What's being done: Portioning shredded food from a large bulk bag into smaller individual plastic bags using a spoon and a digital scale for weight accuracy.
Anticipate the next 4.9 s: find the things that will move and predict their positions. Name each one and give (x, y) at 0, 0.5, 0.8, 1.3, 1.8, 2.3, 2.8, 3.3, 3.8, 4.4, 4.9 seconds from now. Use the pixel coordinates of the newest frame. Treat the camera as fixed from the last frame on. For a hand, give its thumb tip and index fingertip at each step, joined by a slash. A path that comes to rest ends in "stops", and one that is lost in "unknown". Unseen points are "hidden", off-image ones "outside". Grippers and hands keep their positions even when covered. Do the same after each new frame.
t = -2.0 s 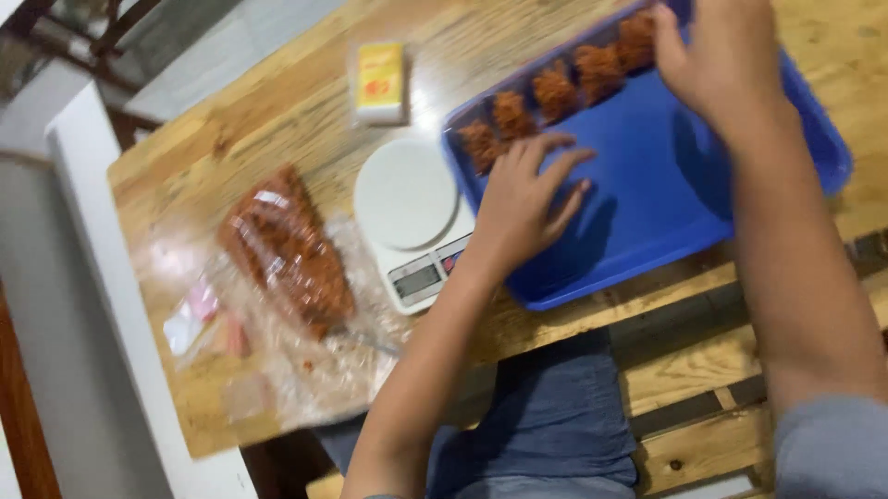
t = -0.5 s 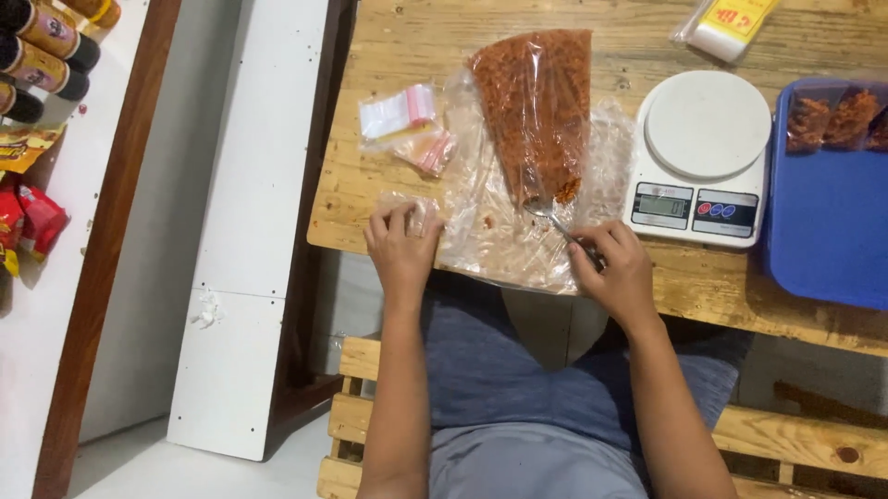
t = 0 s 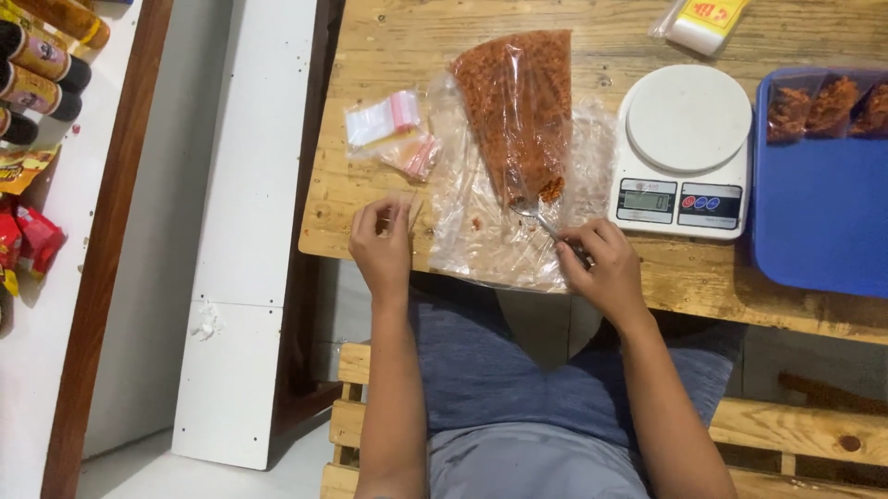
metal spoon: (549, 229) (553, 228) (553, 228) (553, 228) (553, 228) (553, 228) (553, 234) (563, 231) (560, 227) (581, 222) (598, 241)
small clear zip bag: (395, 215) (447, 227) (515, 257) (528, 260) (532, 263) (519, 262) (495, 233) (497, 234) (496, 231) (502, 230) (505, 237)
left hand: (406, 208)/(395, 203) (465, 231)/(431, 175) (523, 260)/(497, 203) (539, 257)/(516, 228) (547, 272)/(532, 241) (541, 283)/(520, 236) (527, 241)/(489, 196) (529, 255)/(490, 197) (525, 241)/(500, 200) (497, 222)/(511, 216) (505, 233)/(517, 203)
right hand: (557, 245)/(557, 237) (566, 244)/(569, 232) (527, 272)/(528, 249) (534, 269)/(539, 249) (539, 277)/(533, 271) (555, 267)/(545, 252) (569, 258)/(575, 245) (577, 252)/(575, 228) (569, 241)/(564, 241) (618, 232)/(602, 241) (661, 245)/(641, 260)

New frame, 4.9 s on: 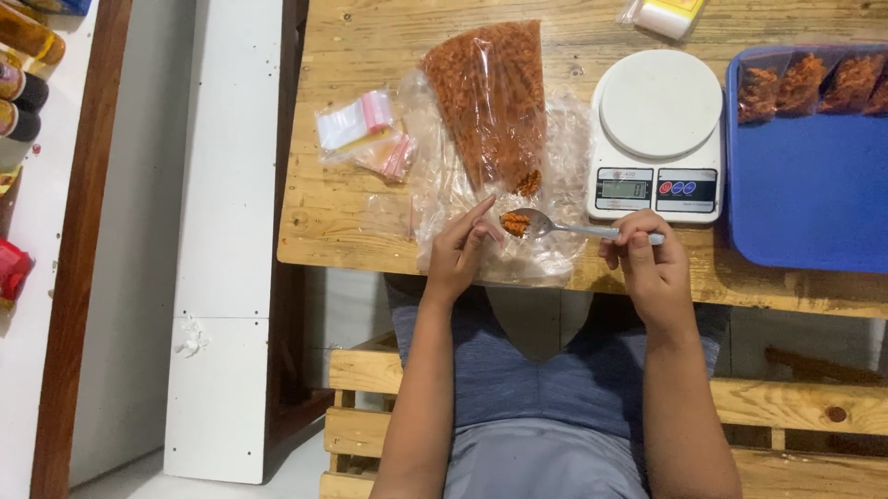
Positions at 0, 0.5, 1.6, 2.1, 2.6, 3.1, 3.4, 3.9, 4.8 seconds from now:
metal spoon: (579, 230) (562, 233) (586, 232) (546, 209) (588, 220) (567, 234) (540, 241) (576, 226) (583, 216)
left hand: (485, 228)/(496, 197) (491, 234)/(499, 200) (511, 244)/(493, 201) (515, 247)/(492, 200) (514, 245)/(488, 199) (520, 250)/(499, 203) (520, 251)/(499, 205) (515, 246)/(492, 204) (513, 243)/(488, 201)
right hand: (641, 231)/(622, 247) (609, 228)/(595, 245) (607, 243)/(607, 247) (547, 217)/(546, 220) (642, 226)/(620, 235) (604, 234)/(591, 246) (551, 246)/(544, 251) (599, 233)/(599, 239) (636, 221)/(614, 229)

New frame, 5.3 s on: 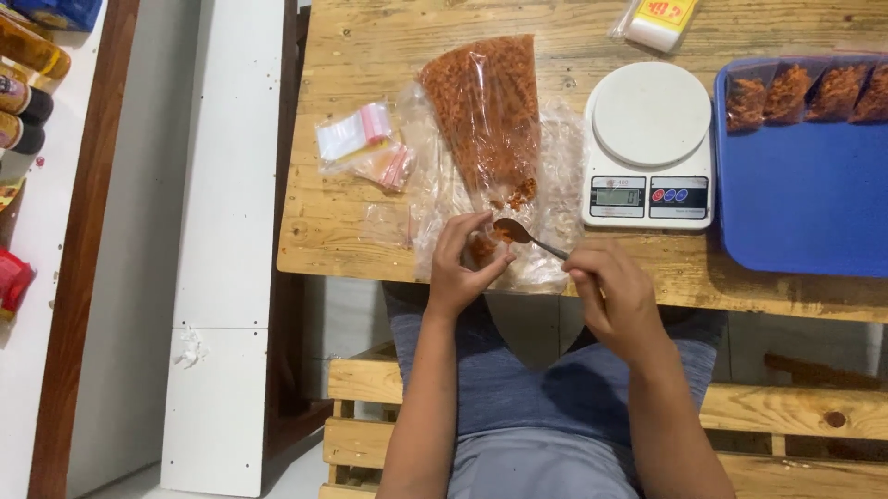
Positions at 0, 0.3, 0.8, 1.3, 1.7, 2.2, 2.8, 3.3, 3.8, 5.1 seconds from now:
metal spoon: (548, 248) (588, 229) (529, 212) (555, 214) (575, 235) (559, 246) (528, 215) (574, 236) (576, 242) (582, 243)
right hand: (573, 263)/(564, 266) (616, 242)/(605, 249) (541, 220)/(537, 222) (589, 224)/(575, 230) (625, 242)/(609, 250) (587, 262)/(581, 264) (539, 226)/(536, 226) (616, 249)/(601, 257) (604, 264)/(598, 266) (642, 253)/(621, 261)

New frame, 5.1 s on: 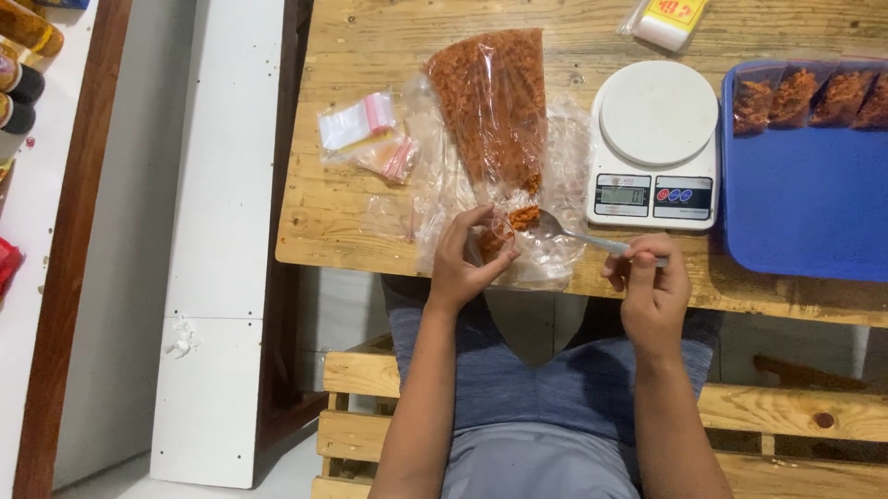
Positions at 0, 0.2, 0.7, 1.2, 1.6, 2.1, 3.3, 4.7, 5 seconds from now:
metal spoon: (588, 240) (572, 241) (572, 240) (589, 228) (568, 237) (578, 236) (547, 243) stops
small clear zip bag: (493, 237) (493, 239) (496, 236) (492, 232) (486, 227) (470, 224) (463, 227) stops
left hand: (520, 252)/(494, 205) (522, 254)/(495, 205) (520, 254)/(493, 205) (516, 248)/(485, 204) (510, 242)/(475, 199) (499, 240)/(463, 201) (493, 235)/(458, 197) (483, 234)/(449, 197) (488, 236)/(456, 198)
right hand: (649, 251)/(627, 258) (619, 257)/(603, 262) (605, 264)/(598, 266) (636, 248)/(621, 256) (611, 236)/(598, 248) (631, 232)/(616, 243) (588, 240)/(578, 253) (586, 239)/(572, 252) (590, 244)/(580, 258)

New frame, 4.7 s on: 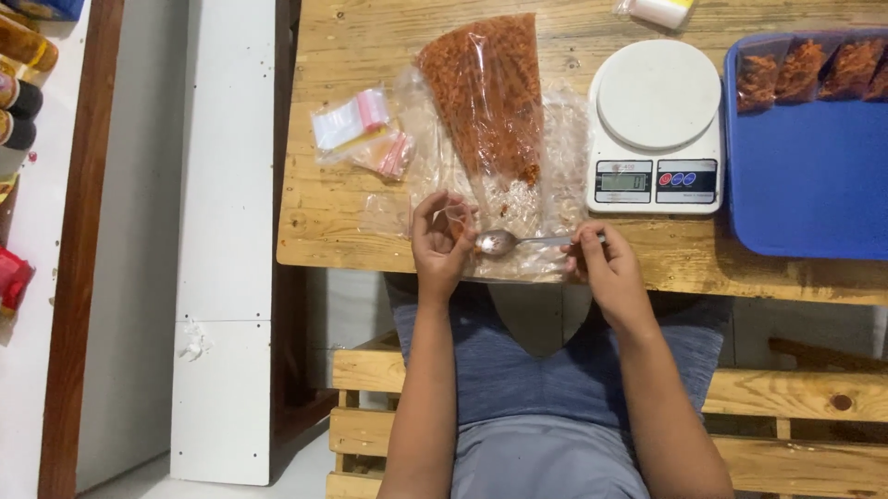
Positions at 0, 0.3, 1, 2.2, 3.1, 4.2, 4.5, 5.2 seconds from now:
metal spoon: (541, 240) (547, 242) (547, 246) (531, 256) (570, 242) (570, 211) (549, 188) (548, 175)
small clear zip bag: (457, 222) (461, 224) (458, 224) (477, 295) (452, 282) (490, 222) stops
left hand: (481, 229)/(445, 193) (487, 231)/(453, 193) (486, 232)/(449, 193) (502, 314)/(465, 270) (474, 299)/(433, 261) (512, 238)/(482, 193) (519, 242)/(484, 193) (517, 245)/(485, 196)
right hand: (587, 230)/(574, 244) (591, 235)/(582, 250) (587, 241)/(574, 254) (569, 254)/(554, 263) (639, 236)/(623, 251) (594, 231)/(594, 227) (577, 208)/(563, 202) (567, 193)/(556, 188)

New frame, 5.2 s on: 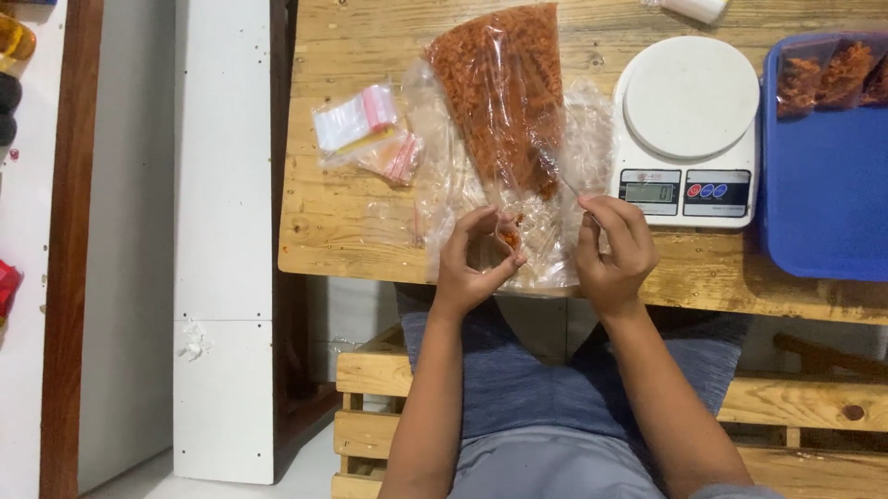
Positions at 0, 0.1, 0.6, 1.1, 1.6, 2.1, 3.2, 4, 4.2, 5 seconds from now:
metal spoon: (569, 187) (569, 191) (591, 216) (577, 210) (577, 206) (570, 204) (593, 270) (603, 266) (615, 257) (583, 249)
right hand: (589, 206)/(578, 201) (598, 209)/(590, 204) (615, 230)/(612, 217) (590, 218)/(587, 212) (595, 218)/(592, 214) (575, 214)/(573, 206) (631, 291)/(617, 275) (631, 298)/(626, 278) (646, 275)/(637, 268) (616, 254)/(608, 256)

